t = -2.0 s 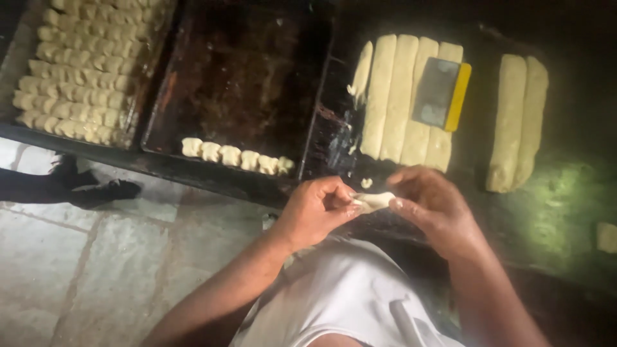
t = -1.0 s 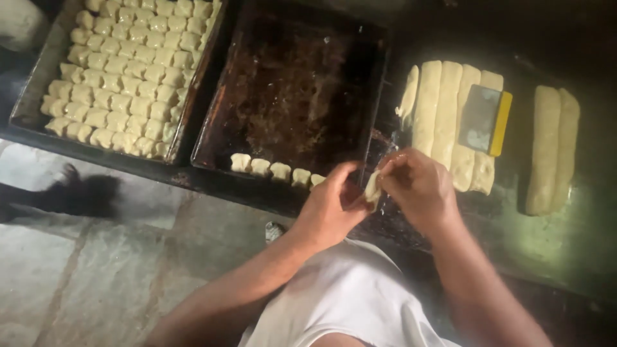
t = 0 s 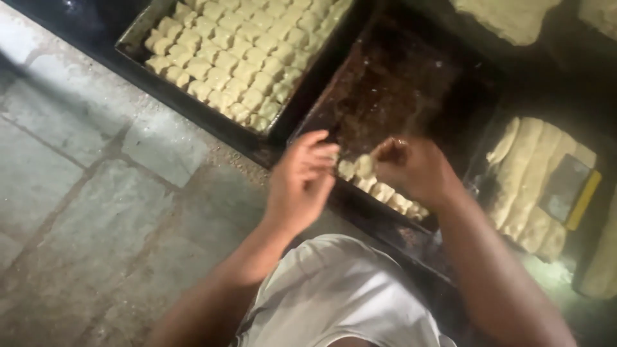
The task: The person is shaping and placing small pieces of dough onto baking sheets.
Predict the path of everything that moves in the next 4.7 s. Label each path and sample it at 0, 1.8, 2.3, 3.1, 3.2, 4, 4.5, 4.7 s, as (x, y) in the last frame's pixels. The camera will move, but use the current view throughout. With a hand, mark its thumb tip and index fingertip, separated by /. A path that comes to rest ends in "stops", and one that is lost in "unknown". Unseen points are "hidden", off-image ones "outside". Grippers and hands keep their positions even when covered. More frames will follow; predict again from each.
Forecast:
yellow-handled dough scraper: (570, 191) (570, 191) (570, 191) (530, 167) (532, 146) (546, 145) stops
small dough piece: (364, 166) (272, 113) stops
long dough strip: (556, 234) (556, 234) (556, 234) (556, 234) (556, 234) (554, 308) (556, 291) (556, 293)
left hand: (330, 172)/(323, 134) (402, 202)/(393, 199) (425, 221)/(428, 217) (416, 217)/(417, 211) (410, 214)/(410, 208) (492, 238)/(514, 244) (490, 252)/(482, 245) (499, 264)/(494, 254)

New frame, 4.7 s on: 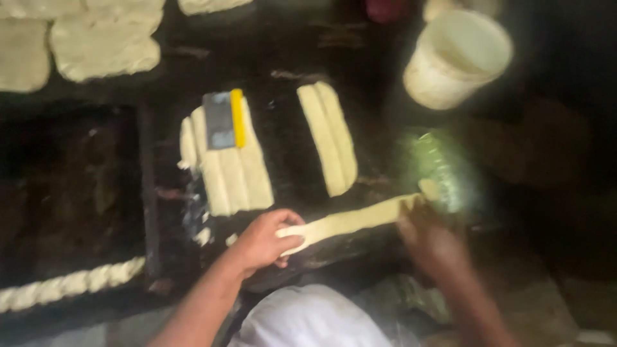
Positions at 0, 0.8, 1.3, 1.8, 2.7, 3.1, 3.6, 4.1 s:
yellow-handled dough scraper: (225, 120) (225, 120) (225, 120) (225, 120) (225, 120) (242, 155) (263, 198) (284, 242)
long dough strip: (351, 221) (357, 233) (338, 240) (327, 236) (300, 242) stops
left hand: (302, 238)/(301, 229) (295, 250)/(294, 240) (280, 252)/(273, 238) (259, 256)/(257, 252) (53, 338)/(41, 324) (73, 309)/(72, 294) (47, 303)/(45, 284) (149, 273)/(142, 256)
right hand: (400, 223)/(407, 196) (363, 242)/(368, 222) (316, 259)/(321, 236) (264, 280)/(270, 253) (223, 236)/(225, 218) outside (143, 224)/(142, 199) (273, 239)/(288, 211)

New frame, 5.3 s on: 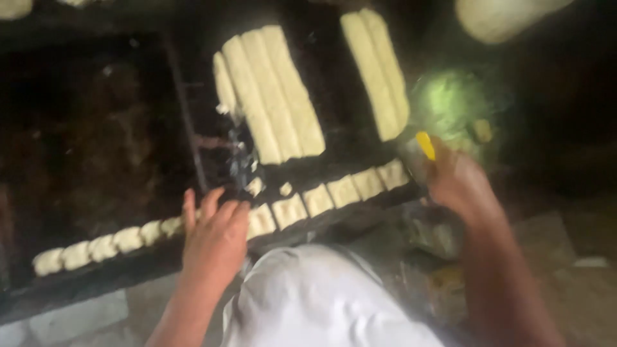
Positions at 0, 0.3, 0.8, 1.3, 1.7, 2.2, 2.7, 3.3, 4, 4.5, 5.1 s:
yellow-handled dough scraper: (422, 154) (478, 148) (371, 83) (265, 104) stops
small dough piece: (259, 222) (259, 222) (262, 218) (282, 194) (195, 213) (139, 207) (214, 195) (251, 193) (186, 218) (200, 216) (187, 210)
left hand: (242, 222)/(247, 203) (245, 225)/(248, 209) (254, 227)/(250, 219) (267, 212)/(265, 202) (180, 218)/(190, 204) (131, 222)/(136, 205) (207, 213)/(215, 205) (227, 200)/(230, 192) (188, 235)/(178, 245) (199, 238)/(175, 205) (190, 218)/(198, 198)
right hand: (437, 167)/(440, 156) (469, 150)/(478, 133) (390, 70)/(408, 37) (291, 203)/(287, 193) (276, 191)/(275, 179) (228, 222)/(222, 217) (211, 197)/(207, 185) (253, 191)/(249, 182) (216, 184)/(207, 170) (201, 201)/(204, 191) (213, 219)/(207, 213)

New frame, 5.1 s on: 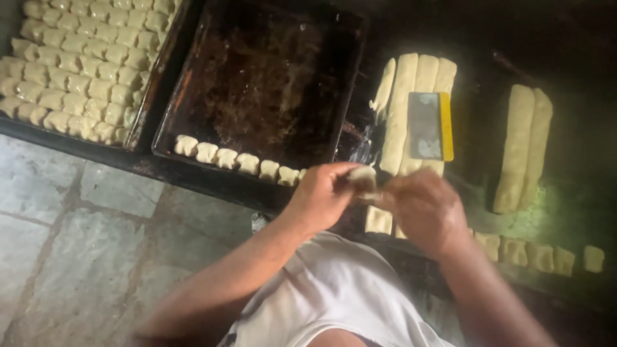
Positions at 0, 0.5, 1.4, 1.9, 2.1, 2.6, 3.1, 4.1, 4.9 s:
small dough piece: (363, 179) (337, 153) hidden hidden (319, 157) stops
small dough piece: (379, 221) (379, 221) (379, 221) (381, 218) (370, 209) (266, 156) (294, 141) (391, 180) (395, 188)
left hand: (363, 188)/(369, 173) (285, 160)/(286, 134) (320, 160)/(327, 154) (340, 165)/(338, 144) (366, 206)/(359, 178) (263, 156)/(266, 143) (290, 141)/(292, 129) (399, 195)/(410, 189) (396, 210)/(394, 185)
right hand: (382, 198)/(384, 191) (345, 151)/(348, 146) (429, 203)/(428, 191) (393, 221)/(398, 213) (390, 215)/(392, 207) (374, 141)/(375, 133) (397, 106)/(393, 101) (405, 195)/(417, 181) (408, 191)/(405, 180)

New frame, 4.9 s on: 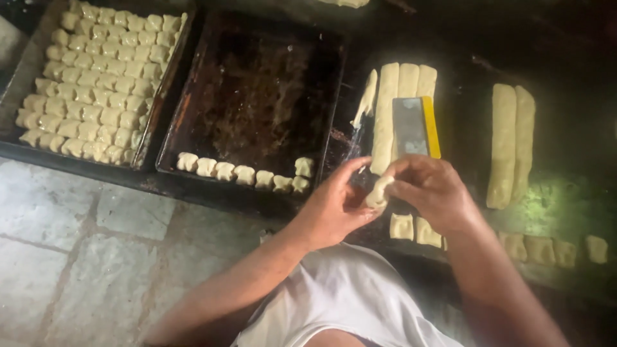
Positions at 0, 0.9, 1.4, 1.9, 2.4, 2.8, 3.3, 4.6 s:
small dough piece: (379, 191) (318, 173) (336, 161) (351, 191) (317, 123) hidden hidden hidden
left hand: (376, 209)/(372, 185) (322, 175)/(327, 163) (340, 176)/(346, 157) (346, 202)/(351, 187) (269, 160)/(268, 144) (305, 142)/(316, 132) (313, 142)/(317, 133) (317, 148)/(322, 140)
right hand: (389, 191)/(386, 181) (372, 123)/(369, 112) (354, 189)/(351, 176) (353, 189)/(347, 172) (324, 122)/(327, 120) (360, 164)/(356, 146) (399, 202)/(397, 188) (436, 206)/(436, 194)

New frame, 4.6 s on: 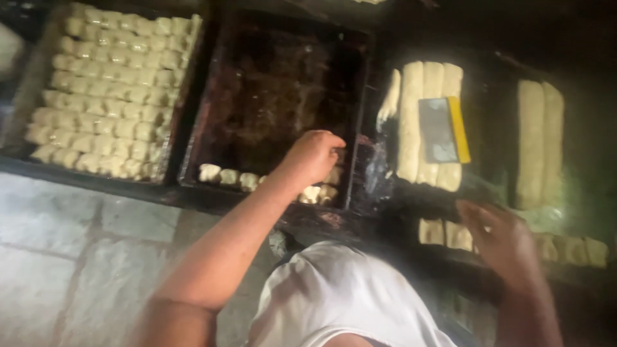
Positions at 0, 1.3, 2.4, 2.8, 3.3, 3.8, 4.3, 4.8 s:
small dough piece: (431, 231) (337, 171) (429, 207) (454, 210) (478, 230) (437, 214) (359, 187) (328, 136)
thin tapered dough scrap: (389, 96) (392, 144) (378, 188) stops
left hand: (337, 155)/(342, 146) (337, 177)/(339, 161) (444, 224)/(447, 199) (453, 217)/(468, 212) (487, 243)/(481, 239) (441, 225)/(449, 210) (357, 201)/(351, 188) (311, 138)/(310, 120)
right hand: (464, 215)/(462, 202) (402, 145)/(407, 148) (446, 200)/(452, 185) (460, 237)/(477, 221) (492, 228)/(483, 211) (448, 240)/(459, 229) (372, 200)/(364, 182) (356, 134)/(344, 120)

